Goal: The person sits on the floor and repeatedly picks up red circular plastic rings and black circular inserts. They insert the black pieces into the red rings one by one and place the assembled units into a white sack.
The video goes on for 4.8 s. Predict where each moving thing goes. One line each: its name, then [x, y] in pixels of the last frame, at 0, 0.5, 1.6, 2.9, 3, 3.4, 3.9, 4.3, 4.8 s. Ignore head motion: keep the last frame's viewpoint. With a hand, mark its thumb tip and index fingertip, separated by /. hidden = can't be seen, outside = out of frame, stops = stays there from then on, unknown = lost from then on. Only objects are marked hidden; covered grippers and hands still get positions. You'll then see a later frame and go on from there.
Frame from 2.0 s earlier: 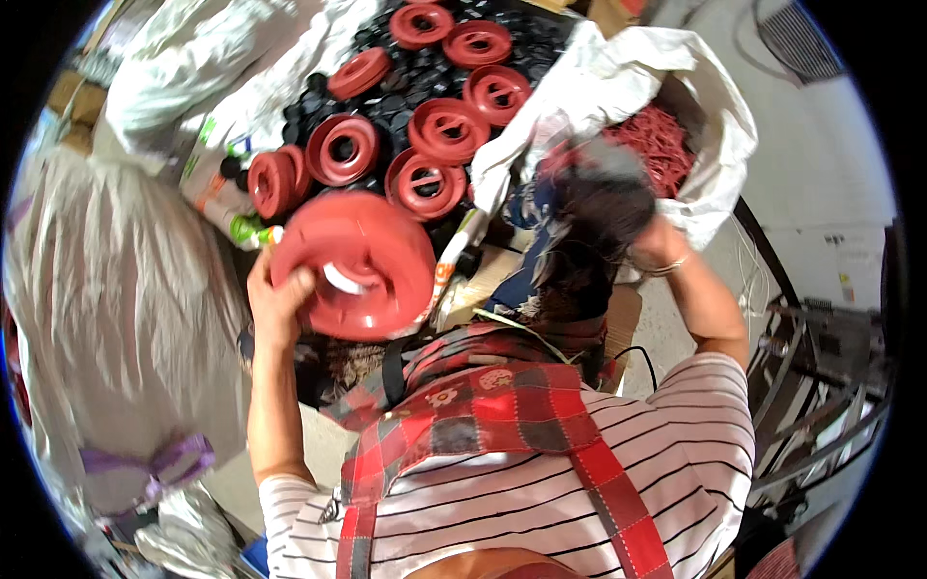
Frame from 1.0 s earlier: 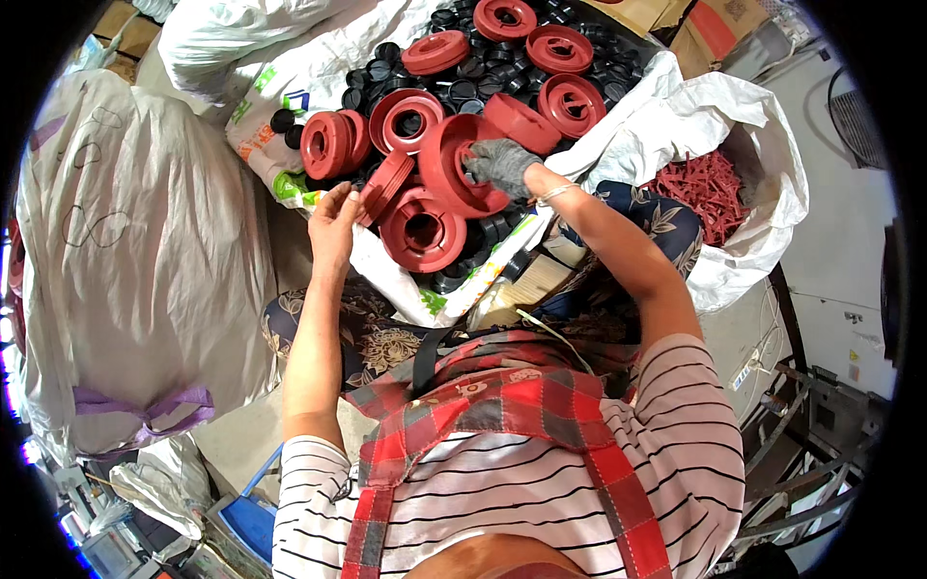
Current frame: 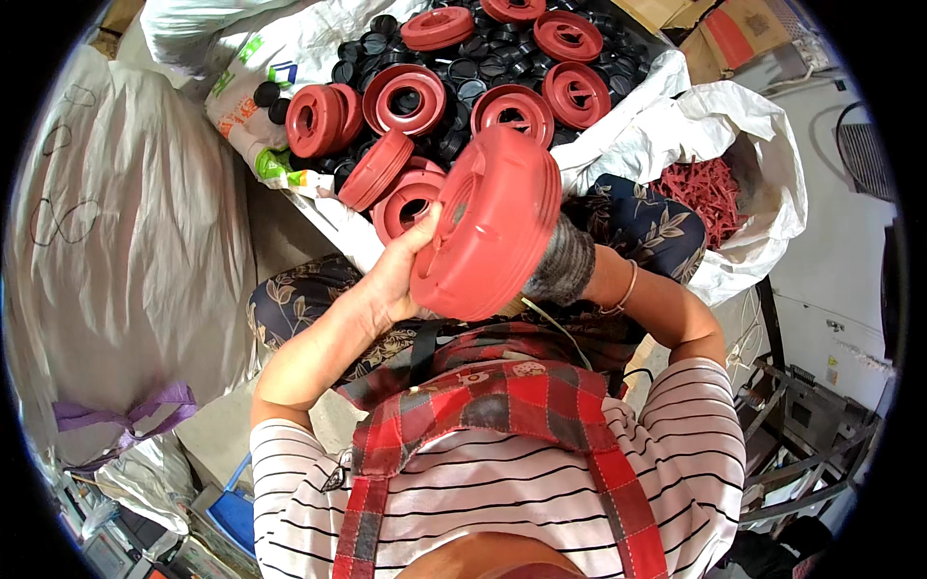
red plastic ring: [488, 221] [463, 265] [451, 69] stops
red plastic ring: [513, 116] [513, 116] [509, 123] [467, 134] stops
red plastic ring: [577, 94] [577, 94] [577, 94] [574, 107] [572, 104] [517, 231] [487, 144] stops
left hand: [430, 205]/[472, 220] [420, 259]/[411, 184] [339, 153]/[329, 145] [427, 142]/[415, 132] [428, 141]/[416, 131] [461, 167]/[476, 138] [435, 146]/[418, 131] [421, 144]/[409, 134] [416, 141]/[405, 133]
right hand: [491, 239]/[460, 212] [530, 268]/[522, 236] [502, 127]/[507, 120] [572, 103]/[570, 97] [568, 100]/[567, 94] [526, 185]/[496, 167] [732, 171]/[742, 157] [631, 58]/[634, 50] [571, 39]/[570, 36]

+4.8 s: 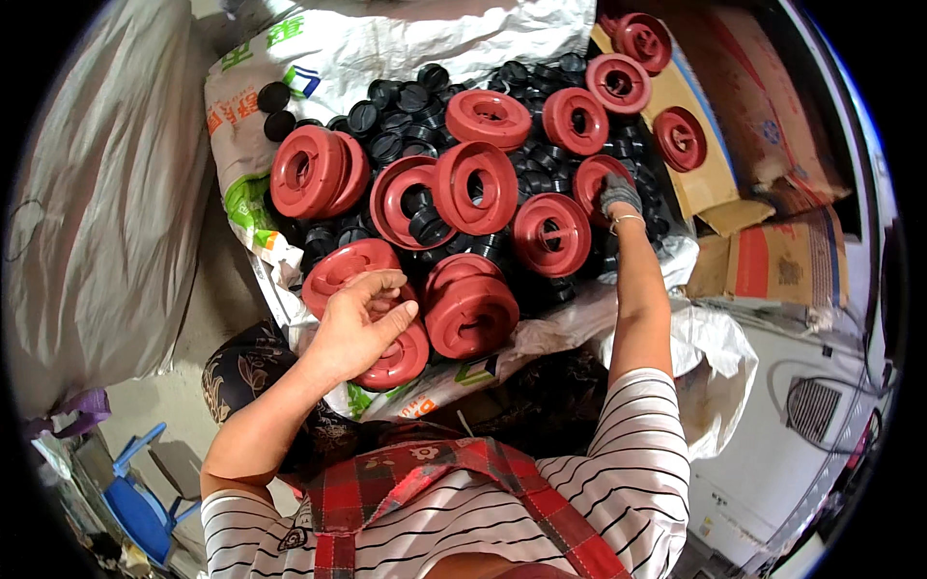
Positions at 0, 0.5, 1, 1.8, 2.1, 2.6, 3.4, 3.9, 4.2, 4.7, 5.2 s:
red plastic ring: [603, 188] [530, 293] [427, 338] [456, 399] stops
red plastic ring: [488, 119] [488, 119] [488, 119] [453, 184] [474, 425] [476, 427] [346, 271] [313, 197] stops
red plastic ring: [550, 234] [550, 234] [550, 234] [550, 234] [550, 234] [550, 234] [543, 242] [540, 258] [515, 429] [473, 524] [342, 450]
left hand: [411, 309]/[402, 279] [438, 314]/[441, 263] [419, 348]/[394, 280] [391, 262]/[369, 208] [411, 438]/[448, 384] [421, 486]/[428, 437] [307, 367]/[351, 347] [399, 372]/[405, 341] [467, 482]/[462, 433] [437, 541]/[461, 504] [361, 492]/[347, 444]
right hand: [608, 191]/[608, 185] [553, 270]/[527, 234] [541, 161]/[556, 154] [505, 232]/[539, 193] [494, 437]/[472, 422] [506, 479]/[486, 447] [559, 249]/[551, 230] [542, 263]/[531, 240] [516, 372]/[505, 338] [664, 403]/[681, 387] [481, 430]/[475, 411]

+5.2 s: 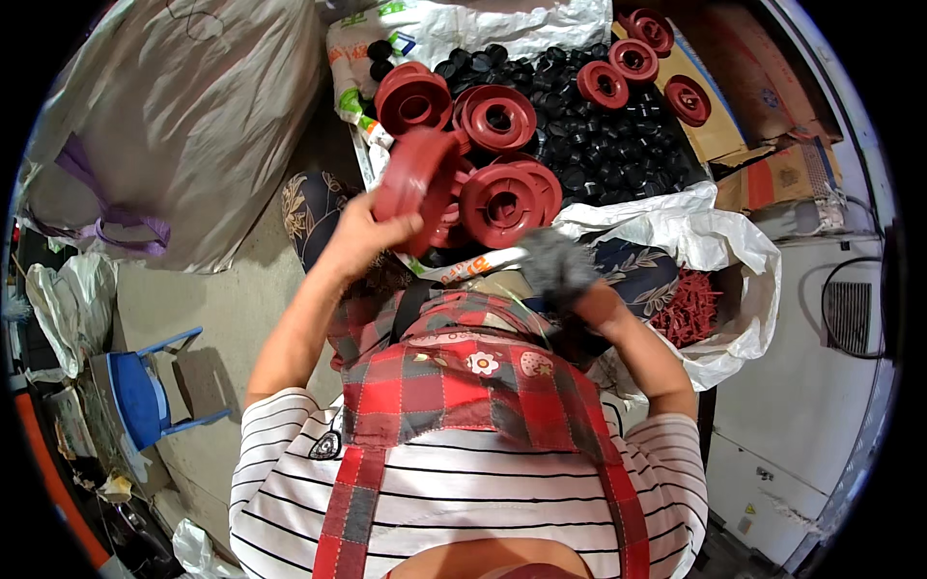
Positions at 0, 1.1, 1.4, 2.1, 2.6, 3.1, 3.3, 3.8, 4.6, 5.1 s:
red plastic ring: [501, 204] [501, 204] [501, 204] [501, 204] [501, 204] [501, 204] [501, 204] [501, 204] [501, 204] [536, 166]
red plastic ring: [417, 188] [418, 140] [420, 153] [437, 193] [444, 203] [451, 202] [452, 183] [468, 171] [470, 211] [450, 226]
red plastic ring: [449, 214] [463, 149] stops
black round insert: hidden hidden hidden [465, 183] [466, 194] [471, 196] [467, 189] [455, 168] [458, 204] [448, 221]
left hand: [423, 223]/[420, 196] [420, 161]/[407, 155] [425, 164]/[413, 159] [432, 187]/[436, 180] [435, 191]/[443, 186] [441, 200]/[445, 189] [452, 214]/[434, 185] [446, 243]/[451, 186] [424, 257]/[448, 213] [426, 249]/[424, 223]
right hand: [531, 265]/[526, 247] [452, 249]/[463, 241] [467, 203]/[470, 198] [451, 200]/[452, 172] [454, 217]/[454, 179] [457, 217]/[455, 184] [462, 197]/[460, 172] [453, 170]/[436, 148] [476, 205]/[470, 196] [517, 193]/[534, 155]

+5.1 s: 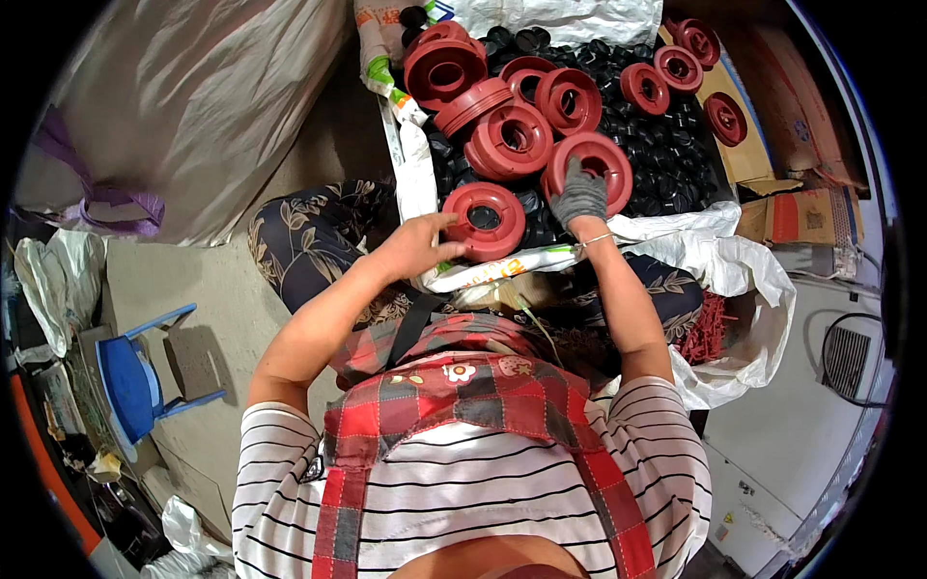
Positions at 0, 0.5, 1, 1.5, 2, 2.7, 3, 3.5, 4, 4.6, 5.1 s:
red plastic ring: [588, 174] [470, 197] [456, 199] [447, 196] [454, 203] [467, 194] [466, 194] [464, 190] [463, 196] [494, 193] [487, 203]
black round insert: hidden hidden hidden hidden [535, 176] [502, 199] [505, 200] [504, 201] [502, 202] hidden hidden
left hand: [460, 249]/[457, 218] [433, 200]/[449, 184] [461, 206]/[455, 183] [464, 206]/[446, 186] [467, 198]/[469, 183] [477, 201]/[483, 190] [484, 211]/[481, 194] [488, 221]/[469, 194] [483, 213]/[480, 194] [491, 263]/[496, 191] [490, 259]/[491, 188]
right hand: [555, 193]/[577, 155] [522, 199]/[520, 192] [518, 219]/[517, 214] [524, 219]/[524, 214] [541, 182]/[540, 171] [491, 226]/[496, 181] [496, 226]/[493, 185] [485, 212]/[492, 174] [486, 226]/[490, 185] [486, 181]/[481, 156] [487, 200]/[482, 169]

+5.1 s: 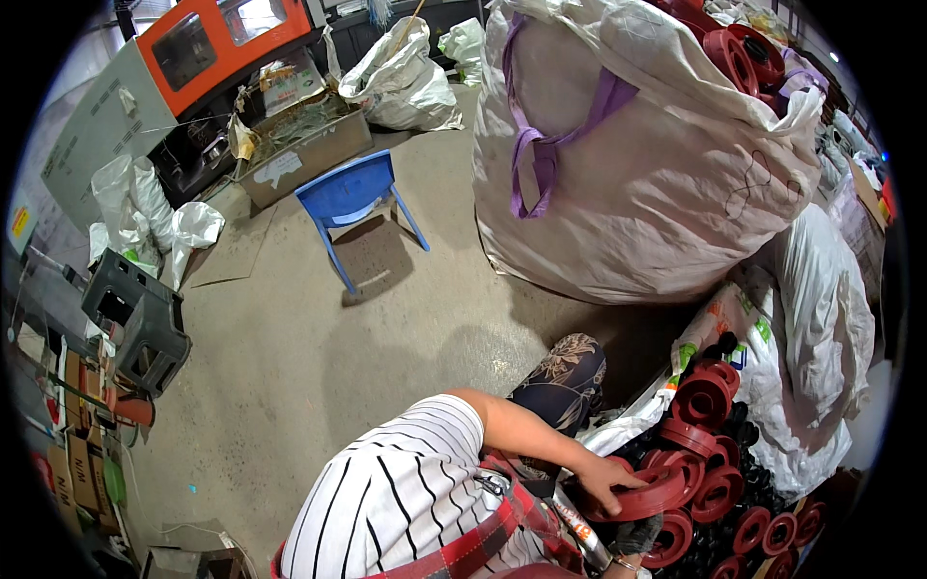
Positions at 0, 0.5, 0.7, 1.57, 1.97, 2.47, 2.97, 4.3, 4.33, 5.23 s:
red plastic ring: [668, 538] [668, 538] [668, 538] [668, 538] [668, 538] [668, 538] [668, 538] [669, 538] [668, 538] [689, 545]
black round insert: hidden hidden hidden hidden hidden [625, 502] [633, 494] [643, 486] [644, 485] [633, 502]
left hand: [599, 514]/[647, 488] [602, 515]/[647, 483] [608, 516]/[648, 484] [598, 515]/[640, 483] [606, 517]/[637, 485] [610, 508]/[637, 481] [607, 499]/[634, 476] [644, 451]/[648, 458] [645, 449]/[647, 457] [609, 513]/[637, 482]
right hand: [635, 489]/[652, 473] [626, 501]/[644, 482] [624, 501]/[638, 484] [646, 496]/[643, 481] [622, 500]/[646, 482] [632, 498]/[630, 485] [619, 495]/[645, 487] [635, 531]/[671, 529] [631, 533]/[668, 529] [618, 494]/[644, 490]

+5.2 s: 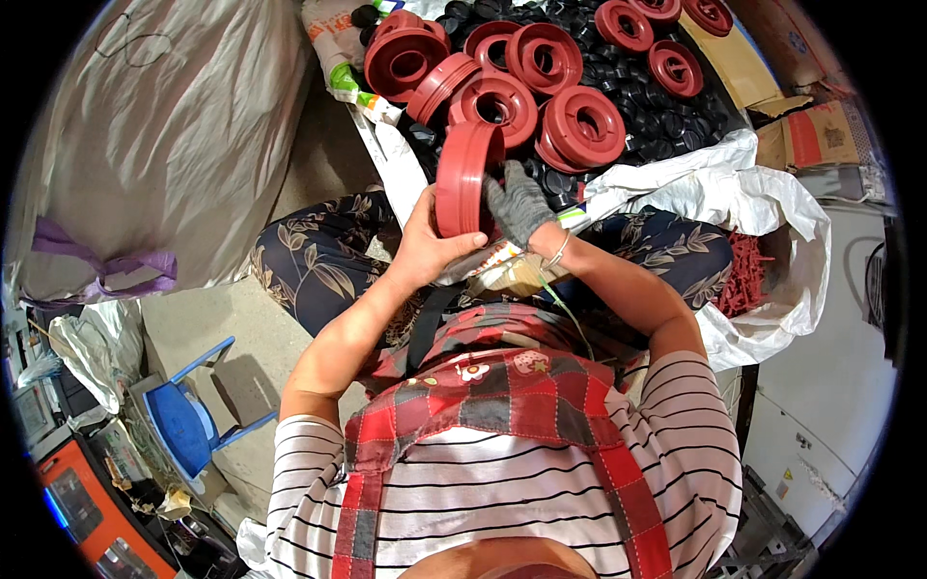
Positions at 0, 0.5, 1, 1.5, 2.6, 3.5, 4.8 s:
red plastic ring: [585, 126] [591, 125] [457, 162] [415, 125] [503, 189] [505, 213] [514, 178]
red plastic ring: [469, 184] [469, 189] [453, 203] stops
black round insert: [492, 185] [469, 187] [461, 191] [454, 195] hidden hidden hidden
black round insert: hidden hidden hidden hidden [486, 172] [482, 216] [519, 194]
left hand: [481, 237]/[457, 185] [466, 225]/[450, 186] [453, 195]/[458, 179] [441, 165]/[433, 159] [460, 187]/[465, 168] [448, 197]/[462, 192] [484, 247]/[475, 192]
right hand: [479, 199]/[488, 161] [563, 146]/[588, 118] [530, 164]/[529, 161] [537, 191]/[537, 186] [479, 193]/[492, 143] [490, 238]/[473, 189] [497, 181]/[481, 166]

